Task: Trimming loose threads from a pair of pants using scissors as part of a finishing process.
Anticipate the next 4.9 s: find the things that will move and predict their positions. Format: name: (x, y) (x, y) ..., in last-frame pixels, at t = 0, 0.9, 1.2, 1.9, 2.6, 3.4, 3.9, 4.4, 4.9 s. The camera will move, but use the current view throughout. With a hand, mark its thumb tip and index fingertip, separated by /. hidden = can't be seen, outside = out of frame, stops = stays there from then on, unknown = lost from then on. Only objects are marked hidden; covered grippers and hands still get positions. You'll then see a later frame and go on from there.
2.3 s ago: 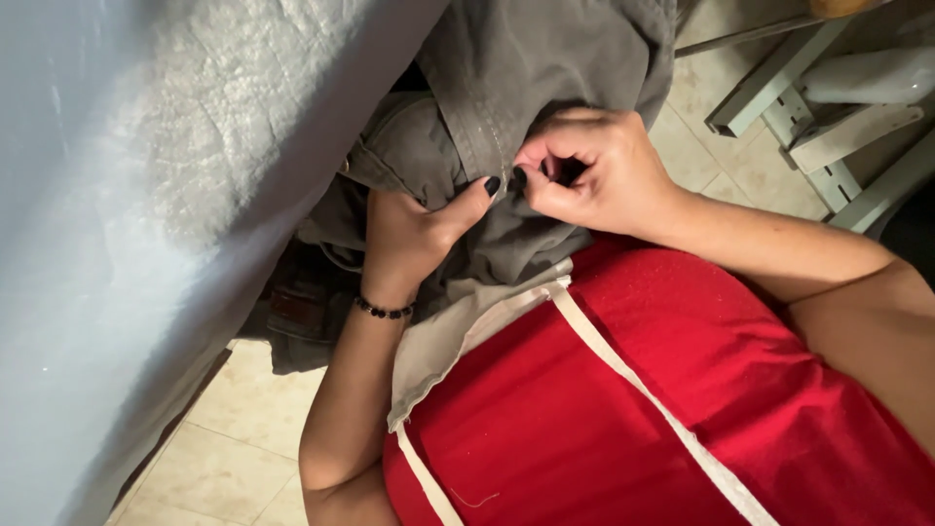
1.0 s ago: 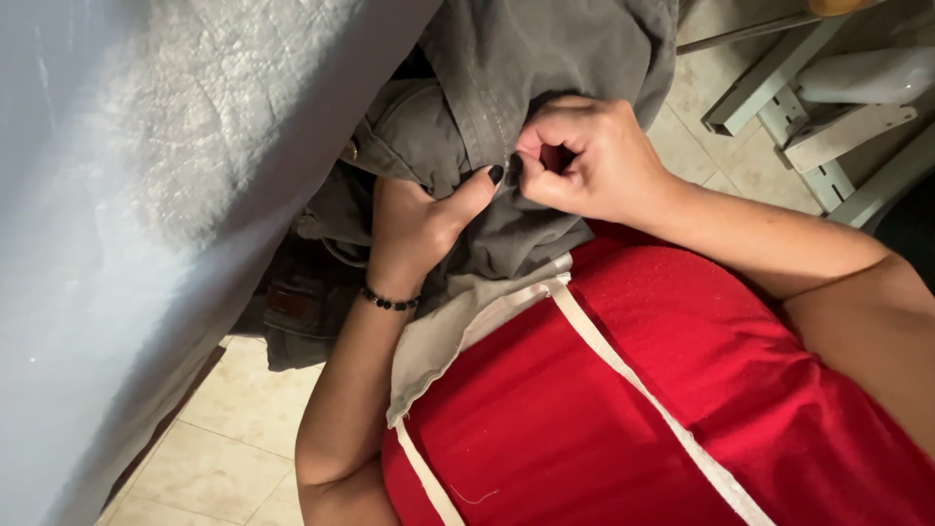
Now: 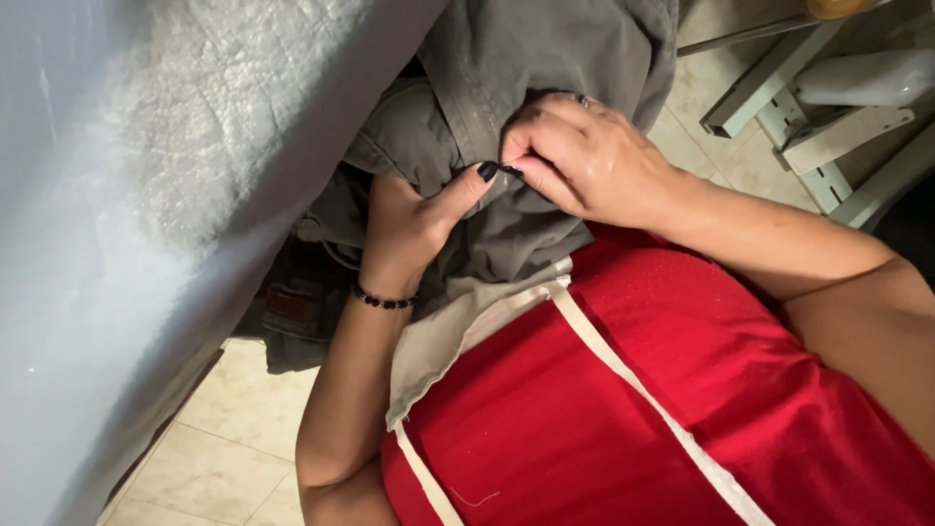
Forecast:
left hand: (485, 164)/(483, 153) (488, 165)/(481, 134) (468, 143)/(462, 96) (484, 169)/(471, 127) (457, 174)/(432, 109) (491, 166)/(461, 113) (482, 168)/(476, 143) (497, 173)/(469, 127) (488, 168)/(458, 117)
right hand: (513, 163)/(515, 152) (550, 111)/(555, 116) (513, 172)/(506, 144) (516, 190)/(520, 175) (521, 186)/(523, 178) (510, 172)/(515, 167) (533, 141)/(540, 138) (513, 168)/(517, 162) (510, 169)/(516, 167)

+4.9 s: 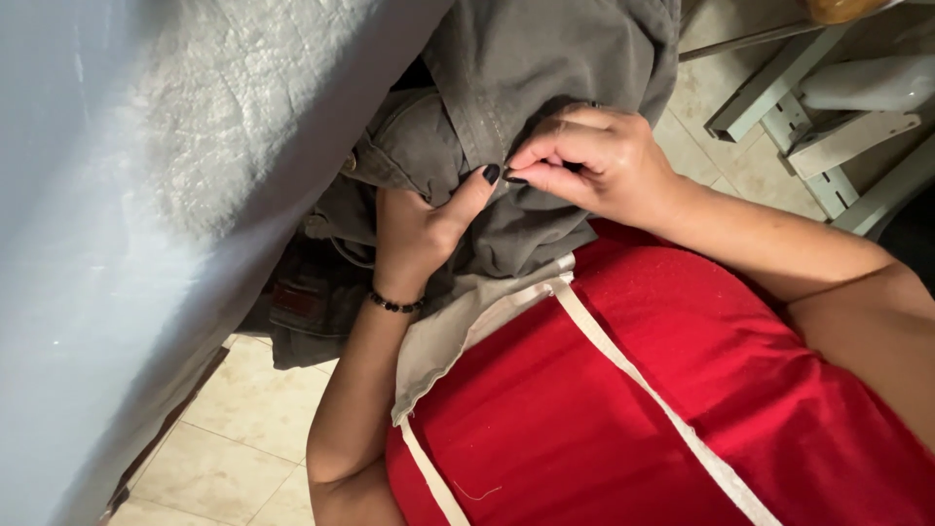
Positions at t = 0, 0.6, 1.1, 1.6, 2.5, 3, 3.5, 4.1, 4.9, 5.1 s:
gray pants: (470, 146) (467, 139) (468, 131) (480, 160) (446, 133) (442, 137) (459, 121) (468, 122) (460, 132) (462, 129)
left hand: (492, 166)/(463, 117) (495, 164)/(473, 120) (482, 149)/(452, 105) (498, 199)/(486, 172) (494, 158)/(454, 111) (500, 159)/(462, 111) (533, 97)/(498, 69) (525, 110)/(504, 75) (516, 116)/(494, 81) (517, 114)/(489, 76)
right hand: (513, 168)/(519, 165) (522, 182)/(533, 173) (532, 176)/(538, 173) (539, 140)/(556, 47) unknown

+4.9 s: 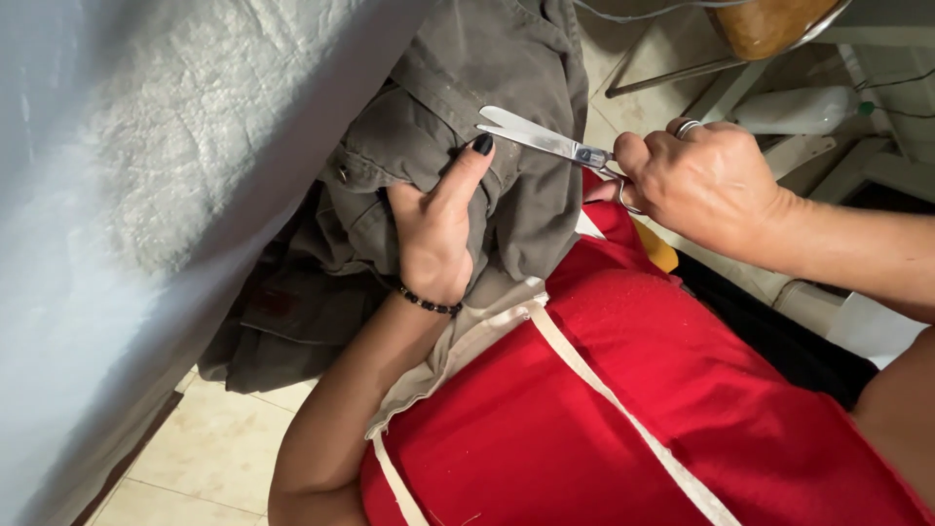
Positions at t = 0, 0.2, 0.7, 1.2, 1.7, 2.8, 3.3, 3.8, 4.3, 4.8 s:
gray pants: (431, 153) (433, 151) (445, 147) (439, 177) (445, 164) (444, 174) (436, 174) (442, 183) stops
metal scissors: (581, 153) (581, 144) (545, 88) (453, 114) (647, 102) (591, 150) (607, 159) (585, 199) (592, 186) (600, 189)
left hand: (484, 137)/(461, 106) (484, 136)/(456, 102) (512, 148)/(482, 107) (504, 190)/(477, 147) (496, 171)/(455, 137) (502, 180)/(476, 144) (496, 176)/(493, 165) (508, 192)/(496, 174) (511, 193)/(500, 184) (516, 197)/(502, 188)
right hand: (597, 192)/(660, 161) (599, 182)/(649, 155) (536, 125)/(524, 109) (472, 159)/(453, 174) (611, 188)/(584, 135) (595, 188)/(580, 160) (616, 158)/(561, 170) (593, 197)/(581, 192) (587, 192)/(596, 177) (581, 196)/(620, 178)

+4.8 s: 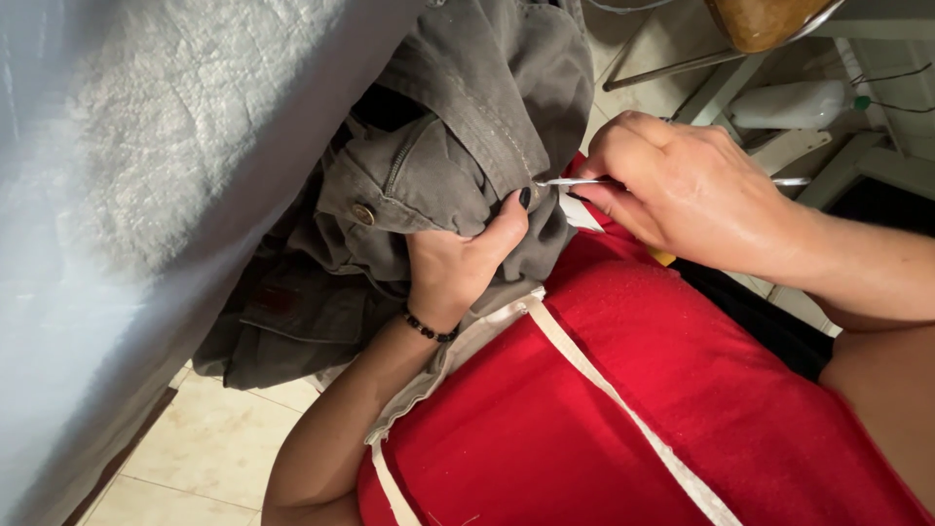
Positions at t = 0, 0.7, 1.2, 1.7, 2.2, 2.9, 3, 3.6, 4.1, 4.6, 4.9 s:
gray pants: (438, 175) (444, 174) (444, 173) (444, 170) (446, 164) (455, 158) (453, 157) (449, 170) (450, 159) (447, 161) (443, 155)
metal scissors: (599, 181) (612, 171) (614, 184) (618, 180) (597, 202) (598, 214) (597, 215) (587, 239) (590, 218) (585, 224) (589, 217)
left hand: (514, 190)/(500, 180) (507, 185)/(496, 169) (543, 186)/(513, 160) (516, 189)/(502, 167) (547, 223)/(514, 183) (529, 211)/(518, 193) (530, 215)/(519, 193) (506, 250)/(493, 226) (520, 229)/(504, 209) (477, 258)/(468, 235) (490, 240)/(477, 215)
right hand: (579, 189)/(619, 170) (581, 179)/(590, 163) (574, 195)/(580, 182) (582, 192)/(590, 179) (558, 211)/(567, 198) (555, 220)/(568, 212) (556, 222)/(568, 213) (546, 248)/(555, 235) (551, 234)/(553, 224) (547, 238)/(554, 224) (563, 222)/(566, 214)

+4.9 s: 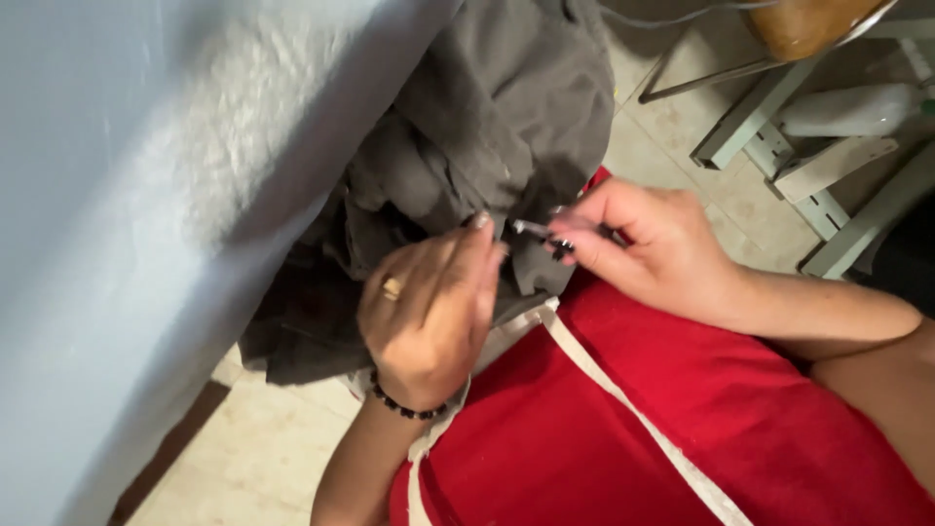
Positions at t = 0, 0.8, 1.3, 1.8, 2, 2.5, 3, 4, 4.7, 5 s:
gray pants: (446, 175) (446, 187) (444, 193) (447, 198) (449, 198) (451, 202) (466, 170) (490, 146) (474, 157) (474, 165)
metal scissors: (592, 231) (562, 267) (636, 227) (643, 245) (630, 238) (633, 240) (547, 211) (633, 219) (642, 209) (614, 195)
left hand: (488, 251)/(477, 228) (513, 260)/(520, 242) (496, 269)/(505, 252) (516, 279)/(513, 255) (506, 305)/(505, 303) (299, 323)/(309, 280) (437, 222)/(436, 196) (509, 186)/(461, 206) (527, 195)/(503, 207) (522, 213)/(508, 221)
right hand: (566, 235)/(570, 228) (563, 260)/(560, 245) (554, 274)/(549, 259) (556, 274)/(552, 258) (561, 301)/(553, 285) (578, 265)/(571, 254) (550, 217)/(551, 203) (550, 257)/(543, 248) (576, 247)/(567, 244) (595, 199)/(608, 188)

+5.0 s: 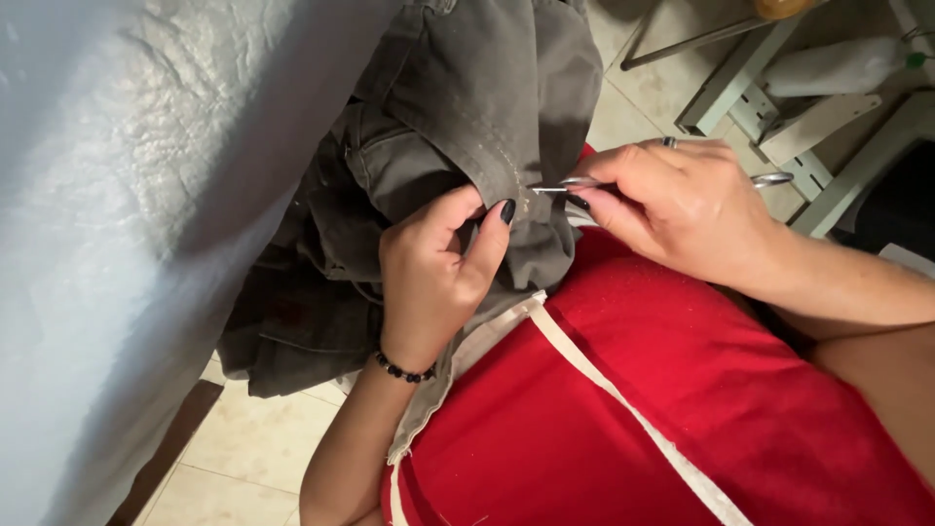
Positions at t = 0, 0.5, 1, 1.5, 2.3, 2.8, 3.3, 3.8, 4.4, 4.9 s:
metal scissors: (599, 184) (599, 190) (586, 193) (587, 196) (586, 196) (577, 203) (579, 199) (580, 191) (584, 165) (596, 181)
right hand: (579, 189)/(592, 177) (567, 199)/(584, 186) (564, 206)/(583, 190) (568, 204)/(590, 191) (568, 204)/(590, 191) (570, 202)/(594, 197) (574, 184)/(594, 190) (571, 186)/(594, 188) (572, 171)/(591, 164) (532, 195)/(540, 178)

